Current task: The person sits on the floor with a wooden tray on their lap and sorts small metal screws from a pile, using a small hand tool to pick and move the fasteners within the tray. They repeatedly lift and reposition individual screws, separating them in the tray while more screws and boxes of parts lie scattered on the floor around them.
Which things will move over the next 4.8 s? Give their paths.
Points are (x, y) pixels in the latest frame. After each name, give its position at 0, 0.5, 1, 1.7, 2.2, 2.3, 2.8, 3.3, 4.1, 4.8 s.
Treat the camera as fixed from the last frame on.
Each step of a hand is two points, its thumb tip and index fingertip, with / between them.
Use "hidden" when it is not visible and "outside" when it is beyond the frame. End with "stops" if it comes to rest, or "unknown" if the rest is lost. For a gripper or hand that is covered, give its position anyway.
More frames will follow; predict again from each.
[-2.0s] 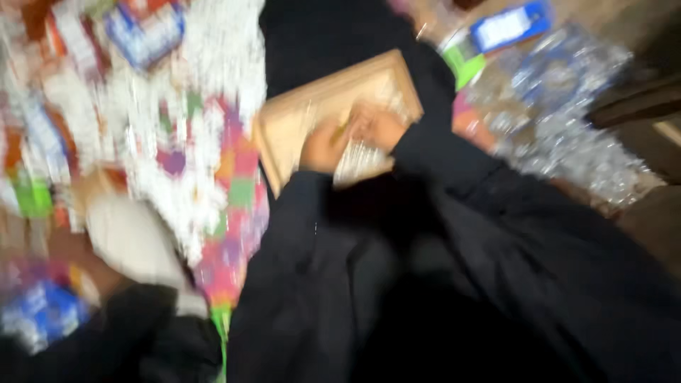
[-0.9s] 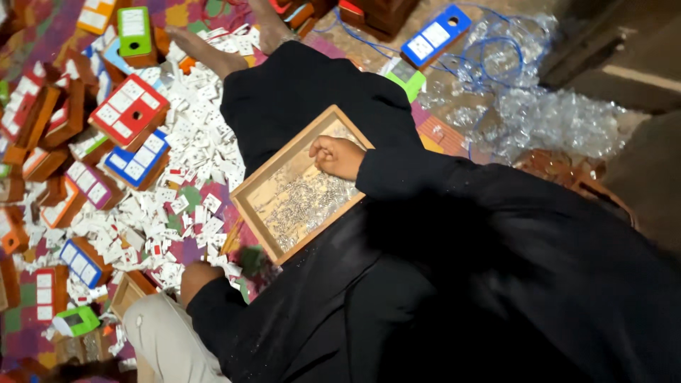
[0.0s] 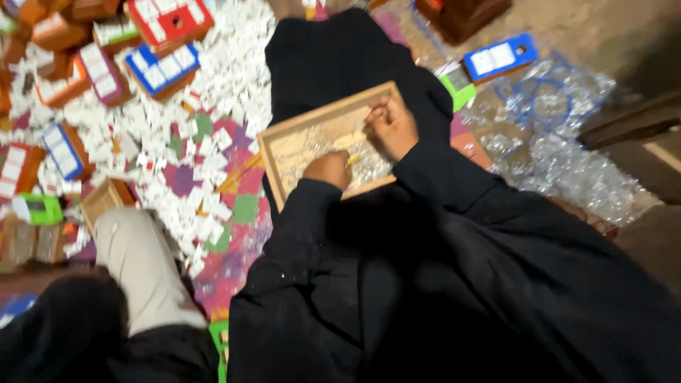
small yellow screwdriver: (352, 160) (303, 152) (366, 127) (320, 147) (286, 163) (306, 169) (340, 171) (334, 141) (322, 135) (322, 136)
left hand: (346, 163)/(345, 163) (307, 160)/(301, 155) (355, 130)/(357, 129) (249, 164)/(245, 161) (283, 176)/(278, 171) (303, 178)/(301, 171) (327, 178)/(332, 176) (336, 148)/(332, 144) (338, 139)/(337, 135) (334, 141)/(335, 141)
right hand: (372, 115)/(371, 106) (379, 119)/(379, 127) (379, 113)/(382, 103) (354, 173)/(346, 155) (359, 155)/(359, 154) (359, 148)/(360, 147) (372, 110)/(365, 96) outside (336, 143)/(339, 143) (342, 139)/(343, 139)

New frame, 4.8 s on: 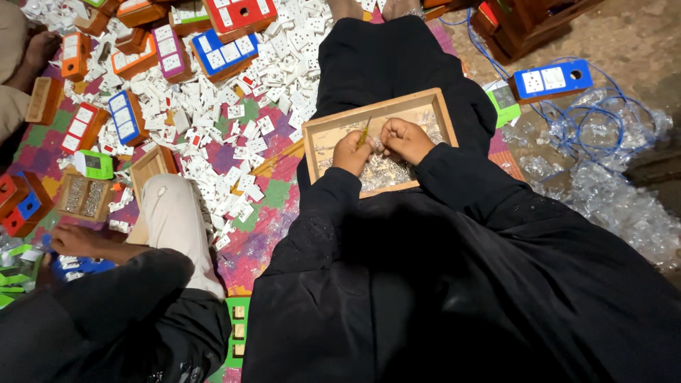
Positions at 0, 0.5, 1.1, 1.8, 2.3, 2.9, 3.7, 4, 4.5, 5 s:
small yellow screwdriver: (363, 136) (369, 139) (365, 141) (369, 144) (385, 138) (389, 135) (384, 139) (382, 141) (373, 147) (373, 145)
right hand: (382, 141)/(384, 141) (383, 144)/(384, 145) (378, 147)/(381, 147) (383, 149)/(383, 148) (400, 129)/(395, 128) (395, 123)/(396, 124) (391, 130)/(390, 131) (389, 144)/(389, 145) (384, 155)/(392, 155) (386, 152)/(389, 153)

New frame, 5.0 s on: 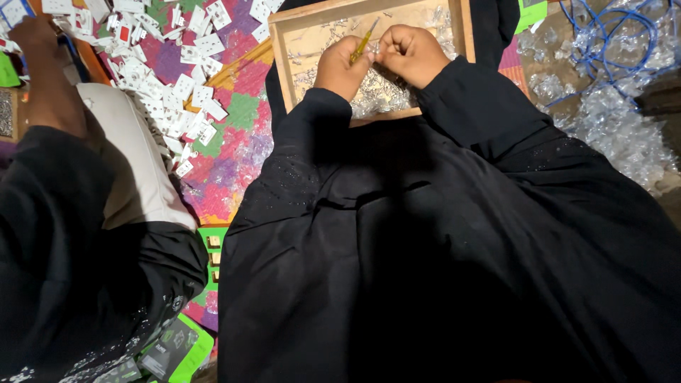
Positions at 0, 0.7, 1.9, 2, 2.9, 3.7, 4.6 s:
small yellow screwdriver: (362, 45) (361, 38) (235, 34) (211, 49) (356, 69) (360, 55) (349, 49)
left hand: (370, 53)/(369, 54) (357, 51)/(352, 42) (245, 40)/(237, 29) (223, 61)/(209, 53) (352, 90)/(353, 82) (371, 67)/(363, 65) (361, 59)/(362, 54)
right hand: (378, 57)/(382, 57) (383, 57)/(386, 60) (400, 19)/(402, 26) (406, 19)/(406, 27) (407, 21)/(405, 26) (375, 59)/(374, 58) (386, 54)/(379, 38)

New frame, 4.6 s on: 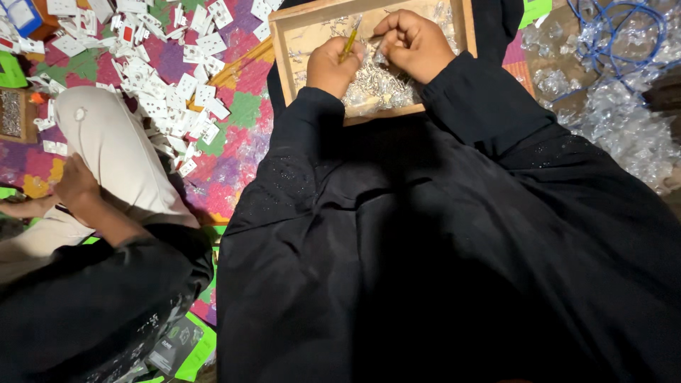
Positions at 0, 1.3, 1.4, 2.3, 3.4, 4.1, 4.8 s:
small yellow screwdriver: (349, 45) (356, 48) (359, 50) (375, 39) (382, 29) stops
left hand: (361, 55)/(362, 50) (362, 58)/(360, 58) (363, 59)/(362, 60) (382, 47)/(373, 45) (374, 41)/(371, 34) (375, 38)/(374, 34) (375, 32)/(369, 33)
right hand: (387, 50)/(380, 34) (380, 53)/(380, 56) (380, 54)/(382, 57) (382, 45)/(382, 48) (391, 16)/(390, 22) (394, 14)/(394, 15) (391, 19)/(392, 26)

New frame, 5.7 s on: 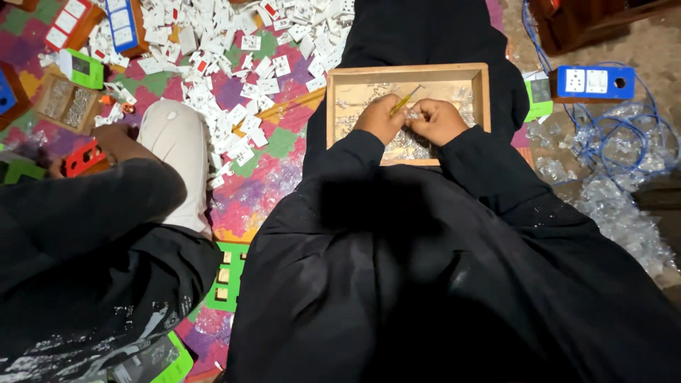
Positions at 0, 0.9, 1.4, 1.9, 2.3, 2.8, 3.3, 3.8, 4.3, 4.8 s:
small yellow screwdriver: (401, 103) (402, 107) (393, 103) (403, 111) (291, 90) (392, 130) (369, 139) stops
left hand: (406, 112)/(401, 107) (398, 117)/(393, 113) (389, 114)/(385, 108) (401, 120)/(401, 109) (296, 105)/(286, 88) (385, 135)/(388, 132) (266, 172)/(226, 141) (242, 130)/(203, 86) (244, 107)/(203, 56) (268, 68)/outside
right hand: (409, 123)/(410, 120) (409, 125)/(416, 129) (410, 122)/(416, 124) (413, 123)/(411, 123) (407, 121)/(406, 120) (400, 132)/(394, 128) (389, 133)/(386, 129) stops

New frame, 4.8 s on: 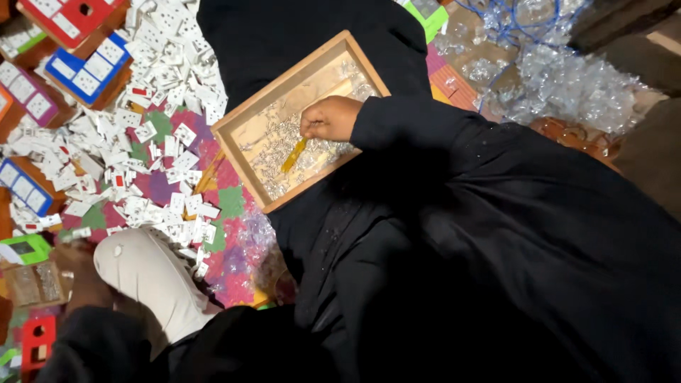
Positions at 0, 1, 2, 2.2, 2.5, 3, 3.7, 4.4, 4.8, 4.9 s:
small yellow screwdriver: (295, 154) (320, 120) (297, 114) (302, 116) (299, 115) (298, 119) (294, 126) (300, 106) stops
left hand: (94, 224)/outside (312, 132)/(315, 122) (313, 110)/(312, 110) (319, 111)/(318, 107) (315, 113)/(314, 114) (311, 119)/(305, 120) (301, 125)/(295, 116) (299, 118)/(297, 97) (301, 115)/(297, 100) (302, 113)/(295, 101)
right hand: (310, 135)/(307, 134) (337, 65)/(335, 76) (318, 103)/(321, 107) (318, 106)/(321, 109) (319, 102)/(322, 106) (313, 115)/(314, 113) (315, 114)/(315, 118) (303, 83)/(303, 89) (303, 105)/(300, 102) (304, 99)/(299, 94)

